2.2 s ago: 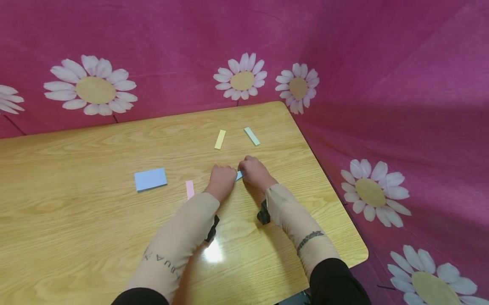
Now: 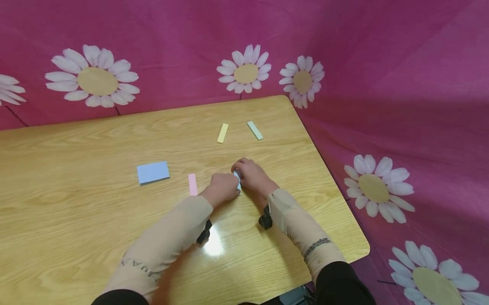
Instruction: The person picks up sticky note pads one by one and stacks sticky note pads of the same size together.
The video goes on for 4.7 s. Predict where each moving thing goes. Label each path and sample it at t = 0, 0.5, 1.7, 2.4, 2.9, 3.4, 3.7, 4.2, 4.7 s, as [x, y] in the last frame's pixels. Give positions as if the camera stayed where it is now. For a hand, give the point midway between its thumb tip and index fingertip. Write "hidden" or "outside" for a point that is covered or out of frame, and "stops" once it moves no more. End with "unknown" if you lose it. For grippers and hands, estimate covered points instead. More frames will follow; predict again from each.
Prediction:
narrow yellow sticky note pad: [222, 133] [222, 133] [222, 133] [222, 133] [222, 133] [222, 133] [224, 134] [224, 138] [225, 145]
left hand: [237, 189] [235, 185] [229, 169] [233, 156] [227, 146] [225, 145] [226, 143] stops
right hand: [240, 174] [237, 177] [237, 170] [242, 156] [243, 151] [242, 143] [237, 134] [229, 134] [232, 147]

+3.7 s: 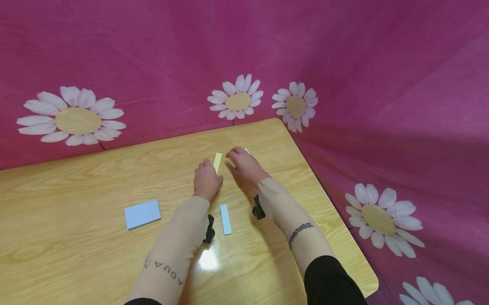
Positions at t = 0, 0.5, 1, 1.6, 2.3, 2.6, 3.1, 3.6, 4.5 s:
narrow yellow sticky note pad: [217, 164] [217, 168] [218, 175] [213, 187] [211, 183] [208, 188] [205, 192] [200, 196] [205, 191]
left hand: [219, 171] [216, 167] [216, 170] [208, 174] [212, 188] [205, 187] [202, 187] [197, 183] [208, 194]
right hand: [231, 160] [222, 160] [227, 174] [221, 184] [217, 175] [213, 182] [214, 190] [211, 193] [203, 188]

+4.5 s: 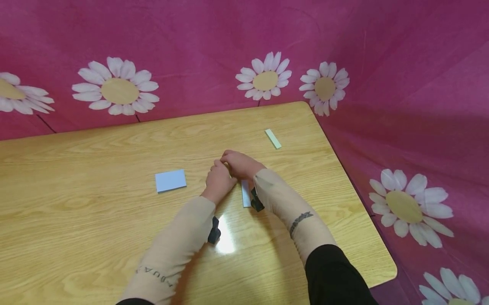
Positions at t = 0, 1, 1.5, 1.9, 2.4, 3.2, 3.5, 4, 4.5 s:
narrow yellow sticky note pad: [228, 169] [230, 179] [229, 182] [230, 186] [230, 196] stops
left hand: [231, 172] [232, 182] [232, 189] [233, 193] [229, 189] [230, 177] [232, 174] [236, 171] [235, 170]
right hand: [227, 166] [230, 176] [232, 182] [233, 185] [234, 182] [246, 171] [252, 170] [254, 166] [254, 162]

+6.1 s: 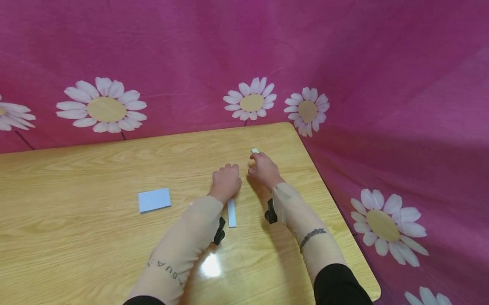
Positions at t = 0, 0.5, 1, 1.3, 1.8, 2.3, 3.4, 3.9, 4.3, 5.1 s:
narrow green sticky note pad: [256, 152] [256, 152] [258, 158] [258, 158] [249, 169] [237, 179] [231, 180] [229, 181] [226, 181] [220, 177]
left hand: [241, 174] [236, 174] [226, 175] [226, 175] [227, 178] [226, 177] [228, 178] [226, 178] [224, 178] [221, 180]
right hand: [254, 163] [262, 159] [261, 160] [263, 161] [256, 170] [245, 177] [239, 178] [237, 177] [234, 177] [227, 175]

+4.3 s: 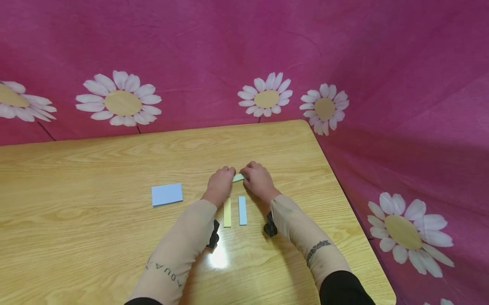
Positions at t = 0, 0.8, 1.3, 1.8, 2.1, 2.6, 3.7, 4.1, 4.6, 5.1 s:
narrow green sticky note pad: [238, 178] [232, 174] [226, 176] [225, 176] [225, 176] [224, 179] stops
left hand: [236, 175] [233, 177] [227, 176] [226, 177] [226, 177] [223, 178] [197, 182] [190, 188] [190, 195] [204, 204]
right hand: [247, 174] [239, 172] [233, 173] [231, 173] [231, 173] [231, 173] [229, 177] [231, 179] [236, 183] [238, 188]

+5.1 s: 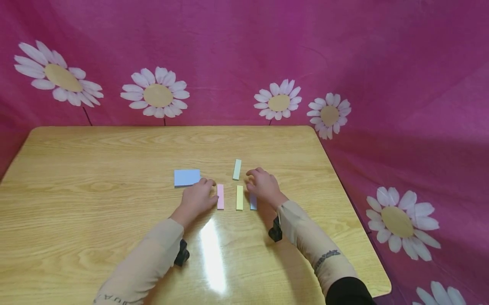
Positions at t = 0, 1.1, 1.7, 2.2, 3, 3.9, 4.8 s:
narrow pink sticky note pad: [221, 197] [222, 198] [220, 194] [220, 195] [212, 199] [208, 198] [205, 198]
left hand: [220, 189] [230, 194] [223, 194] [222, 200] [216, 205] [204, 204] [198, 196]
right hand: [251, 178] [245, 188] [234, 185] [221, 187] [213, 190] [219, 193] [220, 199]

